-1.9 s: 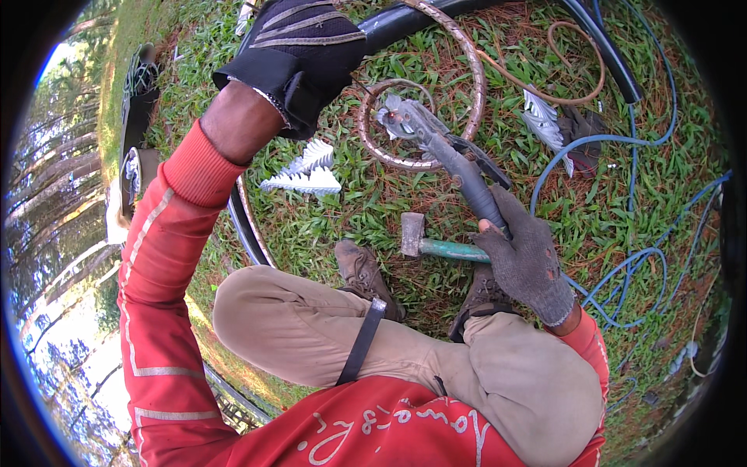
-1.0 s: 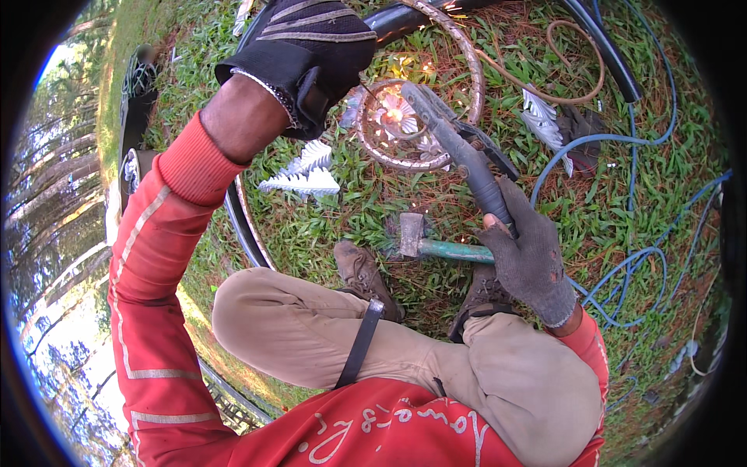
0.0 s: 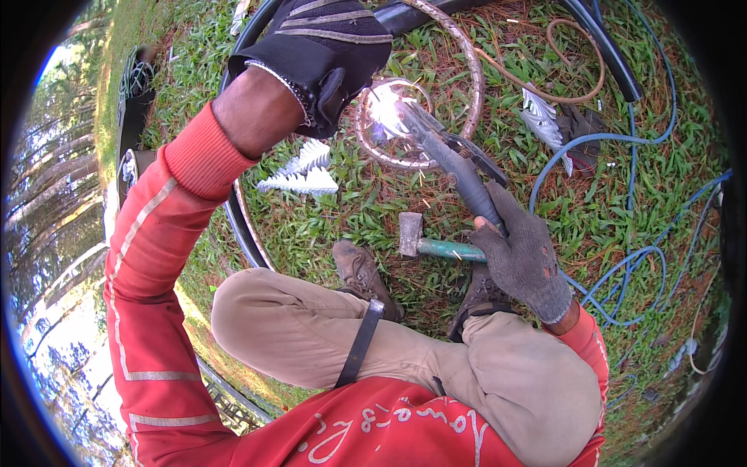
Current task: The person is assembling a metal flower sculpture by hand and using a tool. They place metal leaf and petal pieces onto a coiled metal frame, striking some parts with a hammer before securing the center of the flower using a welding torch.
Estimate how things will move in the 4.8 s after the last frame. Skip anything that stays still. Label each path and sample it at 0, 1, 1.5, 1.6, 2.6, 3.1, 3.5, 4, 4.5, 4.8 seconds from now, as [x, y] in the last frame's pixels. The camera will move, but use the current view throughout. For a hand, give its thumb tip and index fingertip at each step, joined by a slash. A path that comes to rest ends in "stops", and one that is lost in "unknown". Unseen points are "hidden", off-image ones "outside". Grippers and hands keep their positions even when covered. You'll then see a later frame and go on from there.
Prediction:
left hand: [365, 64]/[357, 54] [351, 71]/[340, 65] [352, 68]/[338, 63] [353, 67]/[339, 63] [364, 73]/[352, 66] [367, 76]/[357, 65] [357, 78]/[346, 68] [359, 84]/[350, 72] [358, 83]/[348, 73] [356, 77]/[345, 69]

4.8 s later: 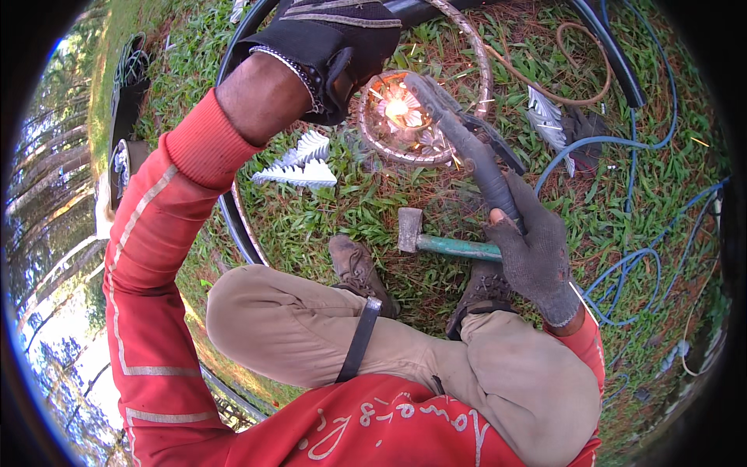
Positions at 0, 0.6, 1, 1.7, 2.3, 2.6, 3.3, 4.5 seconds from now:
welding electrode holder: [474, 152] [466, 160] [464, 159] [461, 159] [467, 154] [466, 161] [462, 159] [546, 111]
thin welding rod: hidden hidden hidden hidden [377, 89] [382, 91] [381, 95] [330, 83]
left hand: [370, 62]/[361, 53] [365, 63]/[356, 56] [365, 68]/[354, 60] [370, 70]/[357, 60] [366, 68]/[360, 55] [365, 61]/[357, 55] [365, 68]/[354, 63] [277, 99]/[278, 83]
right hand: [493, 215]/[502, 174] [485, 218]/[498, 183] [484, 218]/[495, 184] [481, 220]/[493, 184] [487, 215]/[496, 175] [486, 220]/[496, 182] [481, 218]/[490, 184] [525, 219]/[544, 170]

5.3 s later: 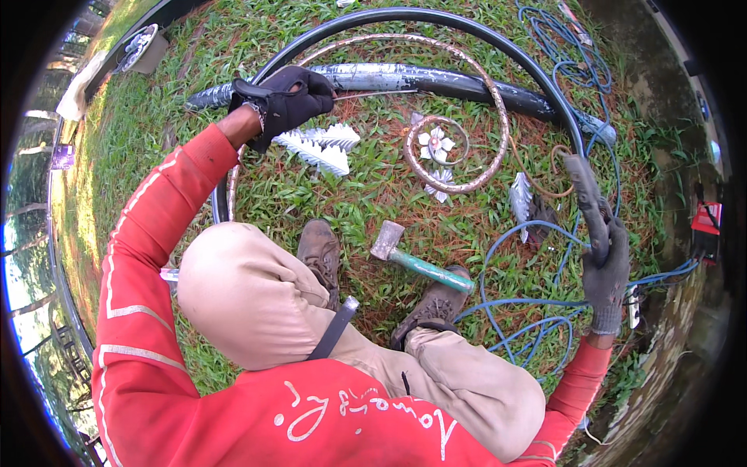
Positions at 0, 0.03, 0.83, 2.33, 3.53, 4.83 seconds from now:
welding electrode holder: [589, 208] [585, 210] [551, 215] hidden hidden [499, 233]
thin welding rod: [373, 95] [372, 94] [377, 127] hidden hidden [370, 173]
pink and white welding rod box: [169, 274] [169, 274] [169, 274] [170, 280] [164, 259] hidden
thin welding rod: hidden hidden hidden hidden [176, 219] [516, 158]
left hand: [330, 103]/[329, 101] [329, 103]/[328, 101] [359, 156]/[360, 159] [186, 290]/[183, 274] [183, 241]/[176, 220] [329, 91]/[343, 82]
right hand: [593, 241]/[609, 217] [593, 243]/[609, 215] [558, 248]/[569, 216] [196, 257]/[197, 256] [184, 200]/[187, 198] [527, 202]/[529, 174]

